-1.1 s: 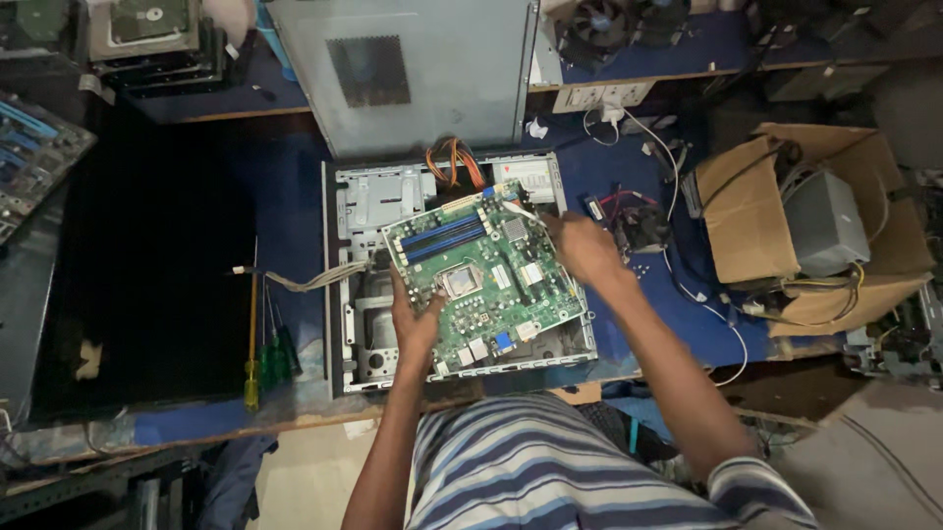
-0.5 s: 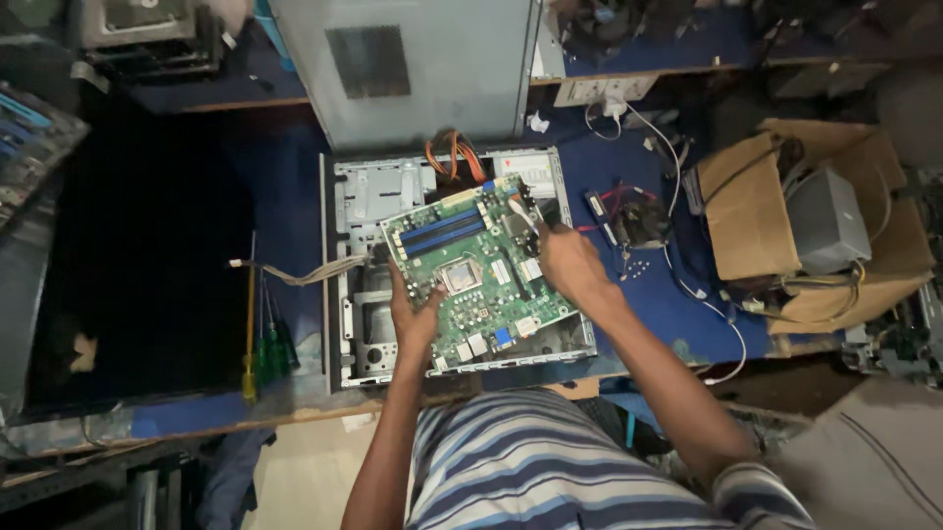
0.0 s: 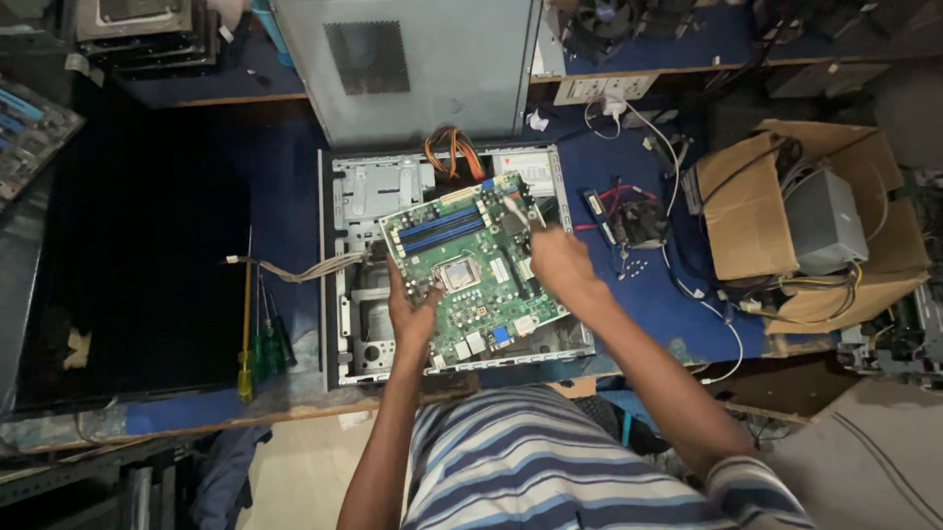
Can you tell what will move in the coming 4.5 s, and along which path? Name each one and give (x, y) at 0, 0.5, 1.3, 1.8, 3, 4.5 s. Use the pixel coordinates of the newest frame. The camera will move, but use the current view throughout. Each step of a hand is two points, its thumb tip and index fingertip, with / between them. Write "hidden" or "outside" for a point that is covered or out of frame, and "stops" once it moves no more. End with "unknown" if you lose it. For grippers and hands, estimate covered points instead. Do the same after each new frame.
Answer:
white toothbrush: (526, 222) (551, 216) (550, 172) (534, 173) (540, 177) (520, 178)
right hand: (545, 252)/(543, 246) (572, 229)/(561, 214) (560, 171)/(548, 164) (550, 171)/(534, 166) (547, 176)/(535, 172) (538, 189)/(520, 176)

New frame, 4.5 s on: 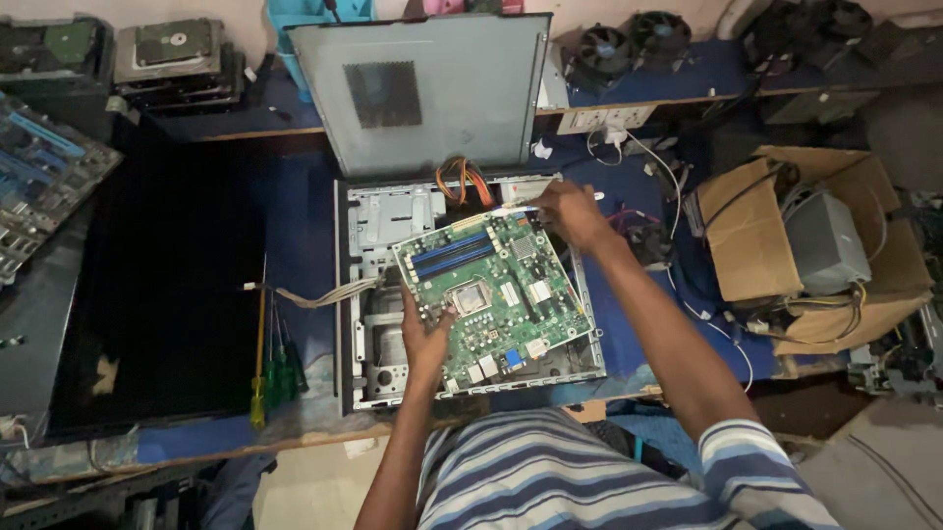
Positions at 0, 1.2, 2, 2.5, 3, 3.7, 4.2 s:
white toothbrush: (533, 208) (542, 205) (541, 215) (525, 231) (530, 236) (539, 230) (534, 230)
right hand: (550, 217)/(533, 205) (555, 211)/(536, 203) (572, 233)/(550, 212) (544, 261)/(540, 251) (546, 271)/(546, 246) (552, 261)/(549, 237) (552, 261)/(554, 258)

